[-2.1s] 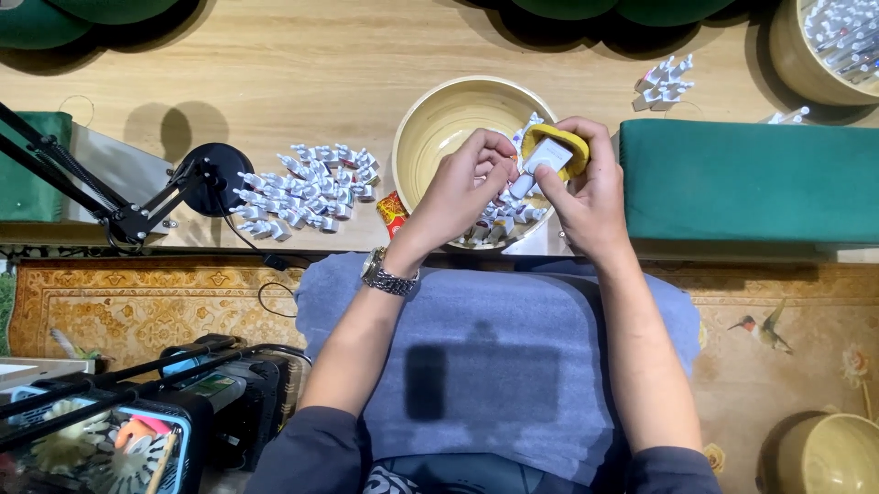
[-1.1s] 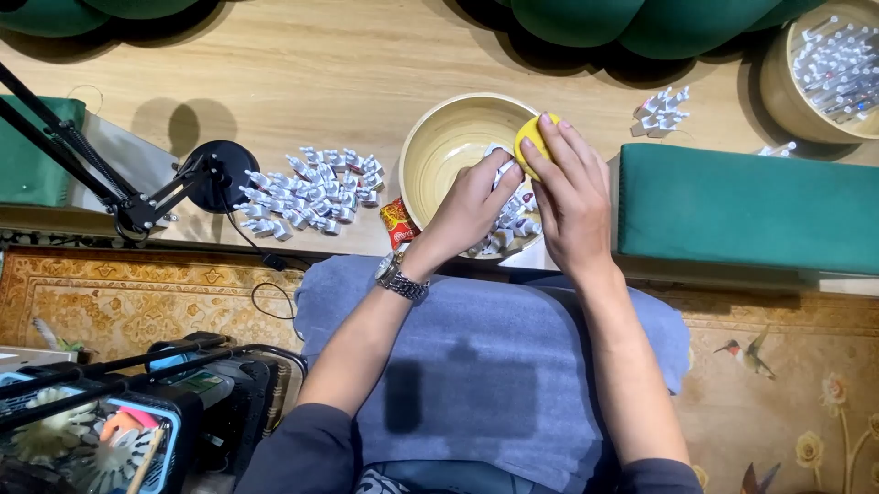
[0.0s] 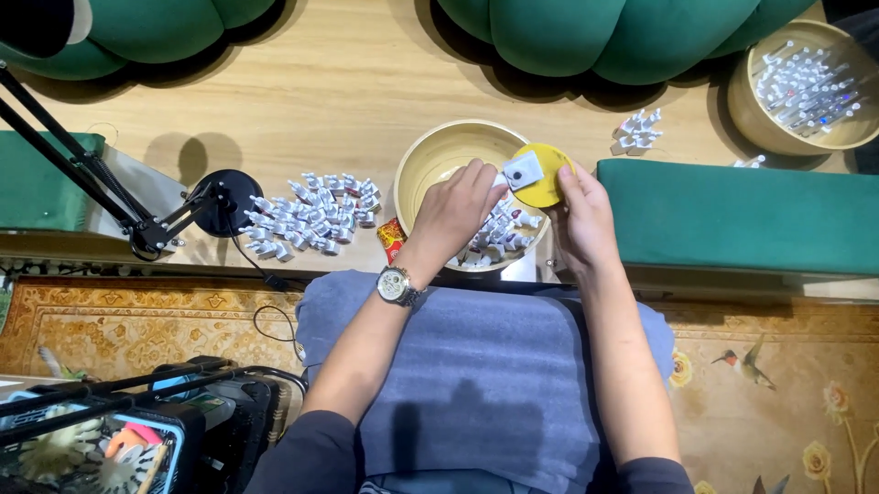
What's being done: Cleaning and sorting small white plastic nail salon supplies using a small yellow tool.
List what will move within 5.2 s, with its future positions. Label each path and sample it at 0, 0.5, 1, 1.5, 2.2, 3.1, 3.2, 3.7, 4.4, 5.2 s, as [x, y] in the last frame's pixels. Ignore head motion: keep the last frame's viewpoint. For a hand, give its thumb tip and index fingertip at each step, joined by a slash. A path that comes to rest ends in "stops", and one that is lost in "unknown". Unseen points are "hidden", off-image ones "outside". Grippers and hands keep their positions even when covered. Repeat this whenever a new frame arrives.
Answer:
round yellow sponge pad: [541, 176] [581, 163] [529, 169] [526, 169] [551, 170] [537, 178] [544, 176] [541, 176] [537, 180] [566, 177]
white nail polish bottle with green mark: [515, 174] [511, 165] [499, 187] [498, 188] [519, 179] [519, 178] [522, 182] [520, 183] [517, 188] [522, 176]
left hand: [507, 188]/[489, 187] [509, 180]/[487, 203] [515, 184]/[491, 213] [513, 189]/[490, 217] [522, 194]/[504, 218] [524, 199]/[500, 215] [528, 200]/[504, 216] [525, 204]/[504, 218] [524, 202]/[502, 215] [510, 185]/[493, 222]
right hand: [564, 169]/[551, 150] [609, 166]/[599, 141] [527, 189]/[515, 170] [523, 184]/[513, 174] [557, 176]/[548, 167] [531, 178]/[526, 175] [540, 171]/[535, 169] [540, 175]/[532, 174] [535, 180]/[527, 179] [565, 164]/[568, 153]

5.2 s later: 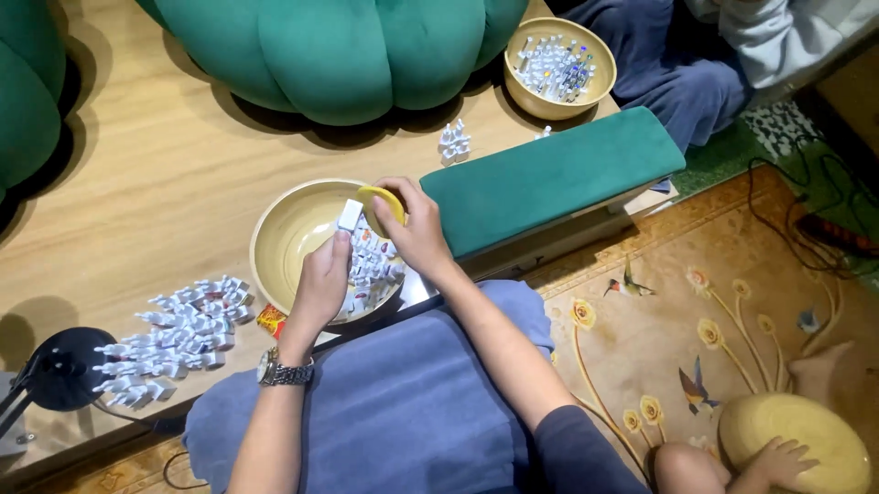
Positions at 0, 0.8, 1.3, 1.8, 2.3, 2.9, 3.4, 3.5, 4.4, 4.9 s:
round yellow sponge pad: [382, 207] [388, 206] [332, 239] [339, 243] [371, 227] [357, 236] [367, 235] [372, 230] [380, 205] [334, 215]
white nail polish bottle with green mark: [349, 220] [332, 219] [325, 220] [332, 219] [321, 211] [322, 229] [331, 234] [337, 232] [329, 234] [329, 250]
left hand: [340, 232]/[343, 269] [312, 221]/[323, 260] [315, 229]/[323, 262] [329, 228]/[333, 254] [340, 228]/[347, 227] [353, 238]/[329, 235] [353, 252]/[316, 212] [357, 249]/[321, 213] [341, 242]/[334, 241] [318, 231]/[333, 237]
right hand: [375, 197]/[374, 187] [385, 195]/[385, 191] [324, 246]/[323, 242] [330, 246]/[329, 244] [376, 206]/[368, 203] [341, 244]/[336, 208] [347, 240]/[342, 221] [349, 238]/[345, 217] [383, 195]/[370, 182] [331, 247]/[306, 233]

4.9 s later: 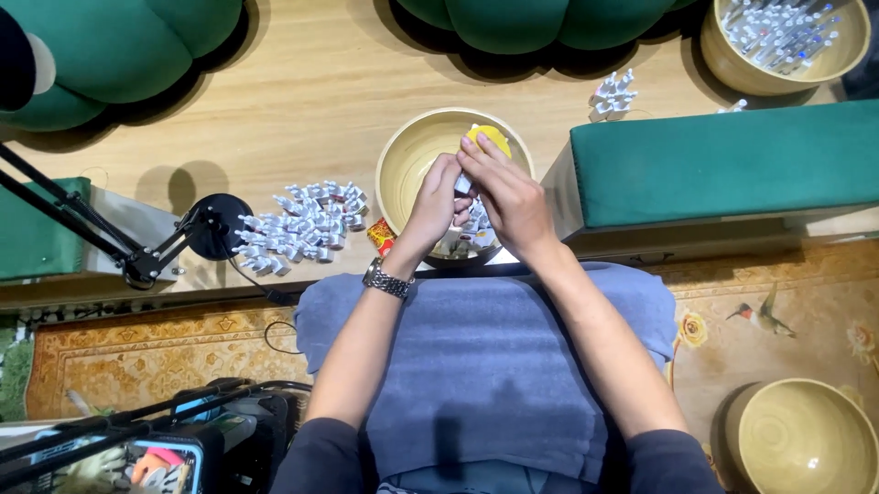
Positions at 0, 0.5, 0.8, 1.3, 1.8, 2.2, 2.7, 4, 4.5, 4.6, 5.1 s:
round yellow sponge pad: [488, 143] [486, 163] [481, 158] [510, 148] [505, 146] [499, 144] [503, 153] [510, 175] [525, 179] [527, 188] [507, 191]
white nail polish bottle with green mark: [464, 180] [328, 134] [296, 162] [333, 166] hidden hidden hidden hidden hidden hidden hidden
left hand: [459, 157]/[471, 168] [330, 135]/[342, 132] [306, 165]/[297, 155] [333, 171]/[331, 161] [331, 182]/[332, 177] [432, 198]/[435, 176] [442, 212]/[445, 205] unknown
right hand: [473, 177]/[455, 155] [503, 167]/[482, 148] [494, 167]/[475, 149] [524, 152]/[508, 134] [519, 149]/[503, 134] [512, 142]/[496, 128] [515, 154]/[501, 139] [497, 174]/[504, 154] [511, 176]/[510, 169] [522, 171]/[516, 176] [480, 204]/[480, 188]

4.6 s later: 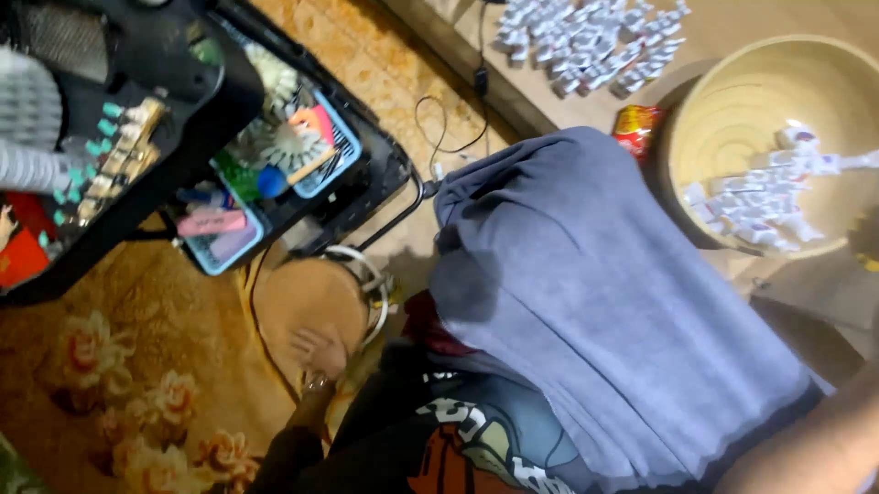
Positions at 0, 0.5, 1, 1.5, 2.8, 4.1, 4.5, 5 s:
round yellow sponge pad: [868, 240] outside outside outside outside outside outside outside
left hand: [329, 322]/[295, 326] [388, 303]/[357, 280] [800, 79]/[804, 36] outside outside outside outside outside
right hand: outside/[872, 216] [841, 213]/[863, 198] outside outside outside outside outside outside

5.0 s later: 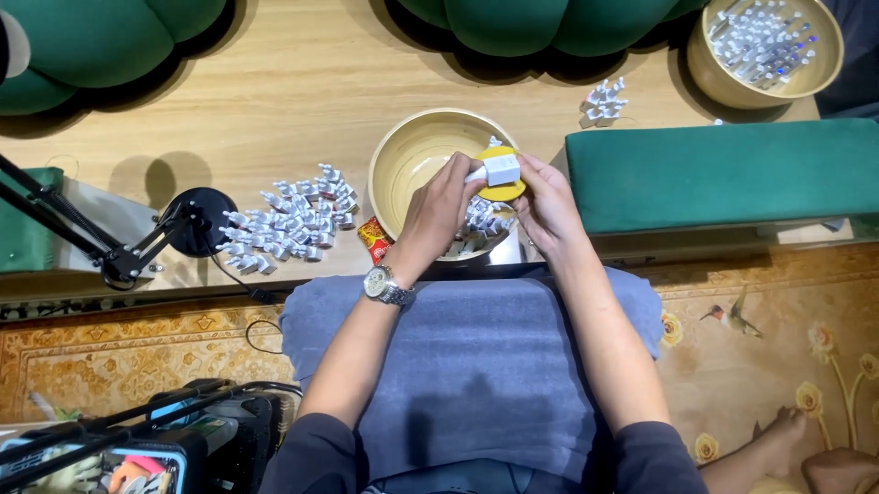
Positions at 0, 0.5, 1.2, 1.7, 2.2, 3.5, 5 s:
round yellow sponge pad: [500, 174] [544, 150] [477, 190] [522, 157] [551, 140] [510, 163] [490, 198]
white nail polish bottle with purple heart: [494, 170] [498, 177] [437, 172] [439, 174] [464, 172] [480, 185] [456, 202]
left hand: [484, 184]/[478, 174] [491, 185]/[479, 178] [422, 134]/[435, 155] [456, 176]/[448, 179] [477, 192]/[462, 171] [494, 200]/[496, 180] [478, 192]/[462, 172]
right hand: [518, 162]/[505, 153] [566, 146]/[554, 132] [488, 185]/[474, 175] [554, 151]/[545, 135] [565, 144]/[567, 123] [520, 159]/[512, 142] [486, 179]/[485, 167]

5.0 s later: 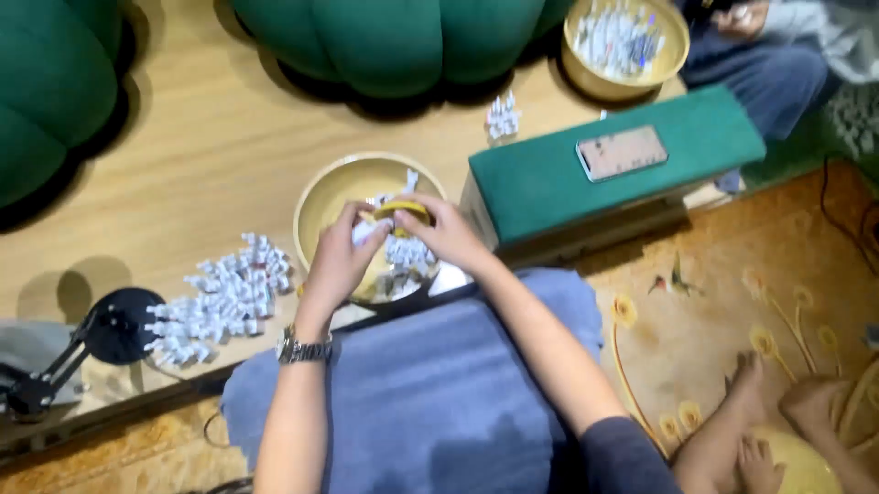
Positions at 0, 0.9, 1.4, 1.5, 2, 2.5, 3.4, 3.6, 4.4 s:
round yellow sponge pad: [402, 215] [389, 203] [387, 207] [375, 196] [372, 182] [379, 198] [376, 190] [366, 190] [375, 182]
white nail polish bottle with purple heart: [369, 228] [352, 220] [352, 223] [340, 217] [338, 213] [342, 221] [341, 219] [333, 220] [343, 212]
left hand: [387, 213]/[368, 198] [372, 214]/[366, 204] [369, 214]/[365, 206] [358, 208]/[353, 202] [353, 202]/[349, 196] [363, 215]/[359, 202] [360, 206]/[359, 201] [352, 210]/[349, 208] [361, 202]/[356, 199]
right hand: [392, 198]/[390, 187] [378, 196]/[371, 192] [384, 188]/[373, 192] [405, 173]/[395, 169] [449, 150]/[453, 163] [373, 206]/[374, 180] [428, 195]/[422, 170] [577, 172]/[566, 117] [627, 163]/[607, 108]

